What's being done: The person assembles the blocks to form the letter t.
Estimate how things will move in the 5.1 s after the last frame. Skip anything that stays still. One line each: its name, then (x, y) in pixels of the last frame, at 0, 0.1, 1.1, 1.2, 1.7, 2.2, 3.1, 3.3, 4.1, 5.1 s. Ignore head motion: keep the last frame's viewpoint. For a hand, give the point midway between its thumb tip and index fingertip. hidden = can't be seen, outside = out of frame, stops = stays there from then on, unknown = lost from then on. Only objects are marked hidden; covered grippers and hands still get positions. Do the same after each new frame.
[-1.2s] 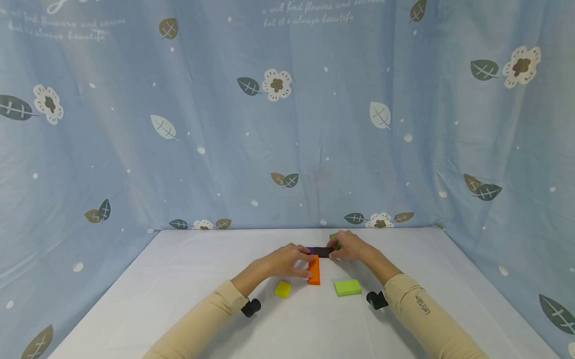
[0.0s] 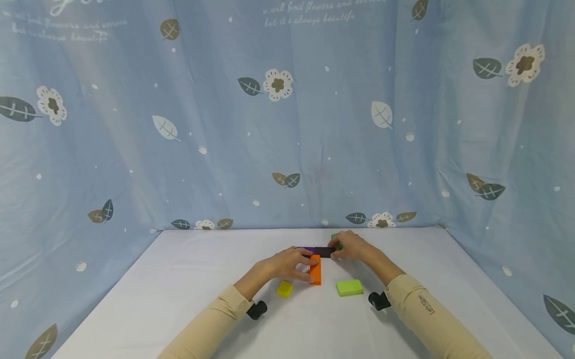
right hand: (328, 256) (328, 256) (329, 250) (329, 248) (338, 243) (339, 241) (337, 244) (336, 244) (340, 245) (341, 246)

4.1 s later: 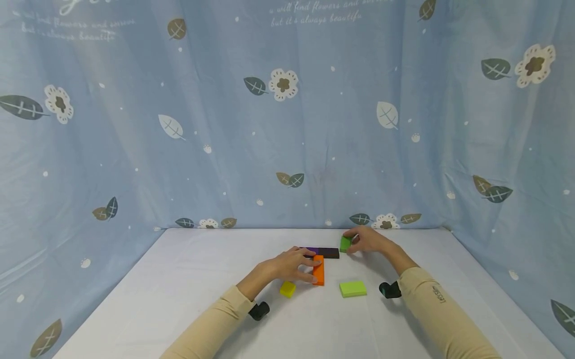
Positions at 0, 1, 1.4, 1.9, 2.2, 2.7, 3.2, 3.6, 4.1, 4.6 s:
darker green rectangular block: (345, 243) (347, 243) (347, 244) (348, 244) (347, 242) (346, 237) (342, 234) (338, 235) (332, 236) (327, 239)
right hand: (344, 246) (344, 247) (345, 246) (347, 245) (347, 243) (345, 239) (341, 235) (337, 236) (331, 238) (325, 240)

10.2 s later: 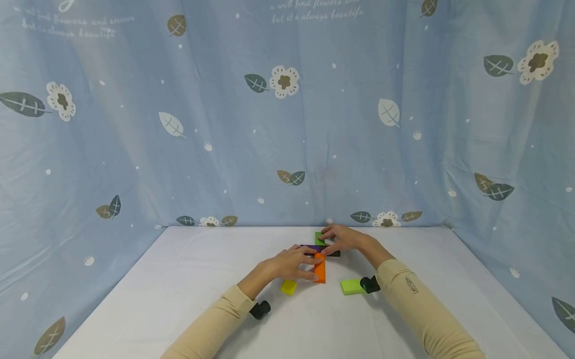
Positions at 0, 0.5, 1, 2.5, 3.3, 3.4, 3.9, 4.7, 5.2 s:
left hand: (318, 273) (318, 273) (318, 274) (317, 278) (297, 282) (296, 282) (288, 286) (283, 294) (284, 295)

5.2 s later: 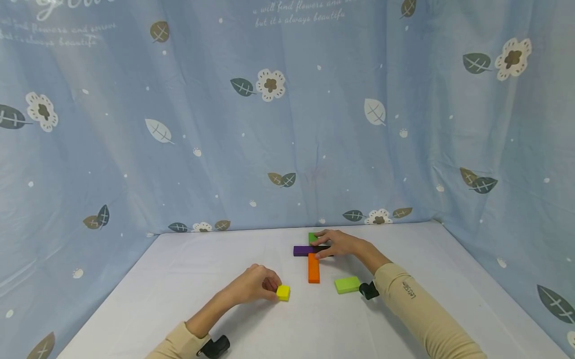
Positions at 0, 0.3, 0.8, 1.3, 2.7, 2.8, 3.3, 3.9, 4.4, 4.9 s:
small yellow block: (283, 293) (284, 291) (288, 291) (295, 296) (312, 298) (313, 297) (312, 292) (312, 290) stops
left hand: (278, 297) (278, 296) (282, 296) (289, 302) (306, 304) (307, 304) (306, 298) stops

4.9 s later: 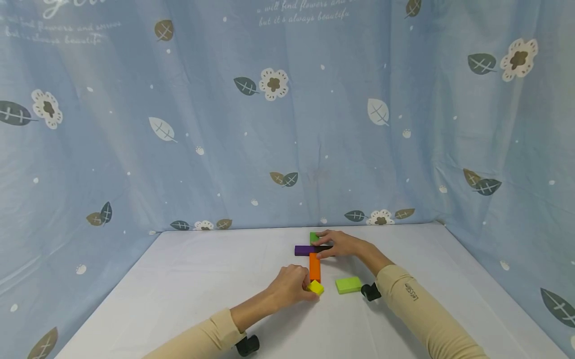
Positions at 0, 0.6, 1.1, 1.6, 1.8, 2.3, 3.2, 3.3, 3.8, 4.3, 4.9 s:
left hand: (311, 297) (311, 297) (311, 296) (310, 288) (309, 279) (309, 262) (313, 266) stops

